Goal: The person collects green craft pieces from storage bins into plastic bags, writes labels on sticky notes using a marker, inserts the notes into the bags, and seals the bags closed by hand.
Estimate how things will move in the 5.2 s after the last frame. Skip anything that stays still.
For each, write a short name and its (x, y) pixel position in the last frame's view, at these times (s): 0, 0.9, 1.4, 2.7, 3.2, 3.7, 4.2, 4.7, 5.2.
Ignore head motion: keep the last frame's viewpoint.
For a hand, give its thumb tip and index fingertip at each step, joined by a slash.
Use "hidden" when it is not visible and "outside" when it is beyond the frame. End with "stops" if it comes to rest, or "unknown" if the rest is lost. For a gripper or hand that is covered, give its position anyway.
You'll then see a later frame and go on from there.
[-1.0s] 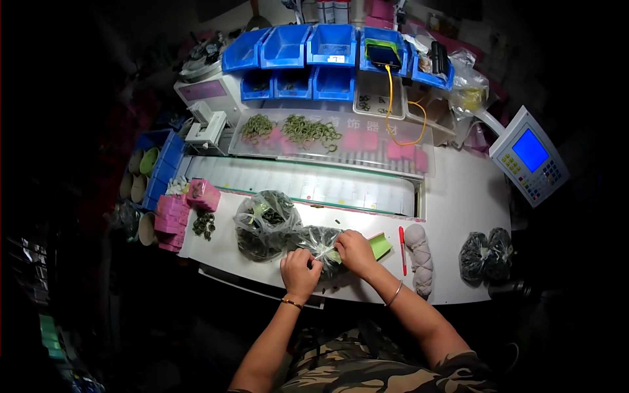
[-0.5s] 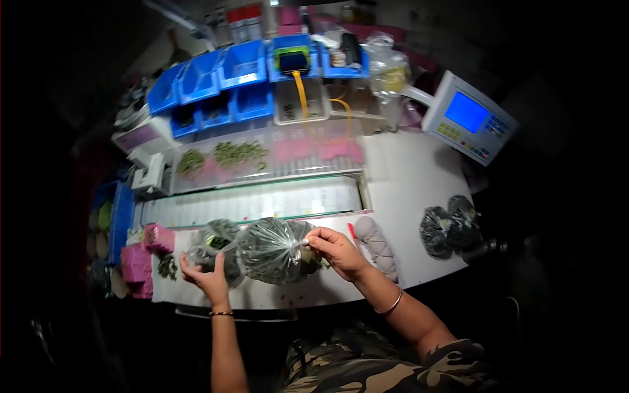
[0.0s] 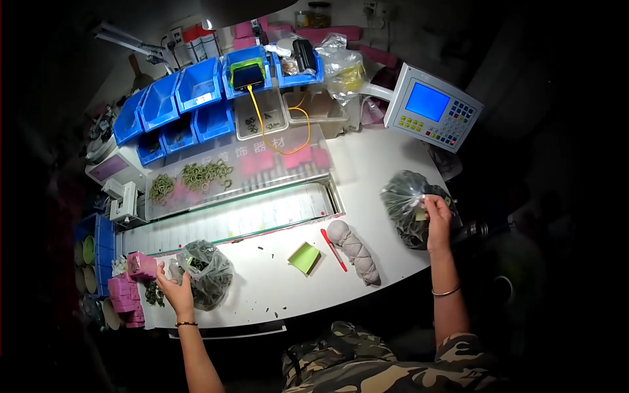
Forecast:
clear plastic bag of green pieces: (409, 203) (424, 211) stops
clear plastic bag of green pieces: (205, 274) (204, 277) (234, 287) (238, 289) (247, 284) (246, 284) (247, 287) (242, 284) (237, 284)
left hand: (182, 274)/(165, 264) (185, 271)/(184, 271) (207, 310)/(203, 302) (226, 267)/(247, 280) (229, 271)/(234, 267) (232, 288)/(234, 282) (233, 273)/(236, 274) (222, 295)/(224, 306) (237, 279)/(239, 277)
right hand: (427, 200)/(423, 199) (247, 265)/(247, 232) (239, 236)/(248, 234) (243, 282)/(249, 276) (237, 281)/(240, 279) (241, 291)/(248, 285) (238, 276)/(246, 276) (264, 265)/(269, 261) (246, 268)/(250, 265)

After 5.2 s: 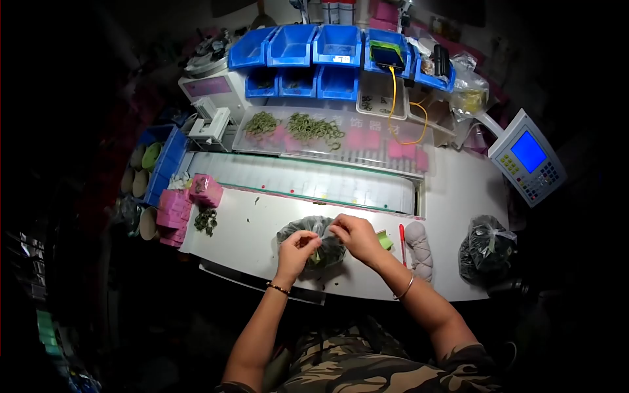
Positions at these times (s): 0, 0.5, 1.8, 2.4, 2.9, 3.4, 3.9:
clear plastic bag of green pieces: (312, 244) (312, 242) (312, 239) (315, 241) (311, 243) (309, 238) (413, 213)
left hand: (313, 239)/(315, 238) (307, 235)/(315, 240) (314, 244)/(314, 240) (314, 242)/(309, 240) (315, 241)/(310, 242) (310, 248)/(308, 252) (333, 260)/(332, 256)
right hand: (331, 231)/(335, 231) (314, 246)/(310, 230) (320, 243)/(322, 240) (320, 242)/(323, 239) (322, 242)/(322, 242) (319, 258)/(315, 243) (427, 216)/(430, 216)

